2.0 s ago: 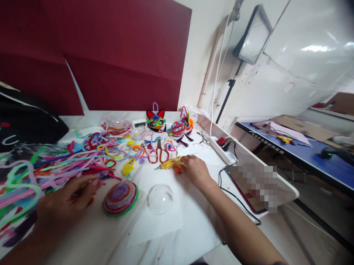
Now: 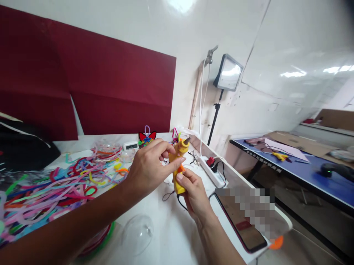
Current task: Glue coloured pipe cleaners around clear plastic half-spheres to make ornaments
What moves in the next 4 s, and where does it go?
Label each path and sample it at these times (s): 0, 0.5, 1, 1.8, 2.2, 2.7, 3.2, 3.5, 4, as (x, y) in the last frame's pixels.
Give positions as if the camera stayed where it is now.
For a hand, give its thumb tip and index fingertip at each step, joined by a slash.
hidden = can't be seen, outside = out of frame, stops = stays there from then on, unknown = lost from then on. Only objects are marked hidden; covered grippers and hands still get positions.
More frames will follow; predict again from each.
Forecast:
yellow hot glue gun: (178, 162) (180, 160) (183, 157) (204, 179) (200, 188) (199, 191) (204, 197) (215, 224) (227, 234)
left hand: (178, 156)/(174, 157) (172, 153)/(171, 157) (166, 147)/(168, 146) (190, 154)/(189, 157) (196, 164)/(196, 166) (198, 172)/(197, 176) (198, 165)/(195, 168) (205, 164)/(202, 163) (215, 173)/(213, 174)
right hand: (177, 175)/(174, 176) (180, 172)/(176, 175) (184, 170)/(176, 171) (210, 197)/(194, 194) (208, 212)/(191, 207) (207, 216)/(192, 206) (211, 223)/(198, 211) (226, 259)/(203, 245) outside

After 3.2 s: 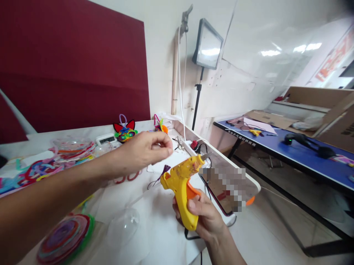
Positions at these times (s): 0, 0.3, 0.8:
yellow hot glue gun: (181, 183) (191, 207) (204, 214)
left hand: (172, 152)/(169, 156) (183, 149)/(181, 149) (197, 157)/(195, 158)
right hand: (188, 207)/(177, 197) (202, 236)/(183, 227) (214, 249)/(201, 250)

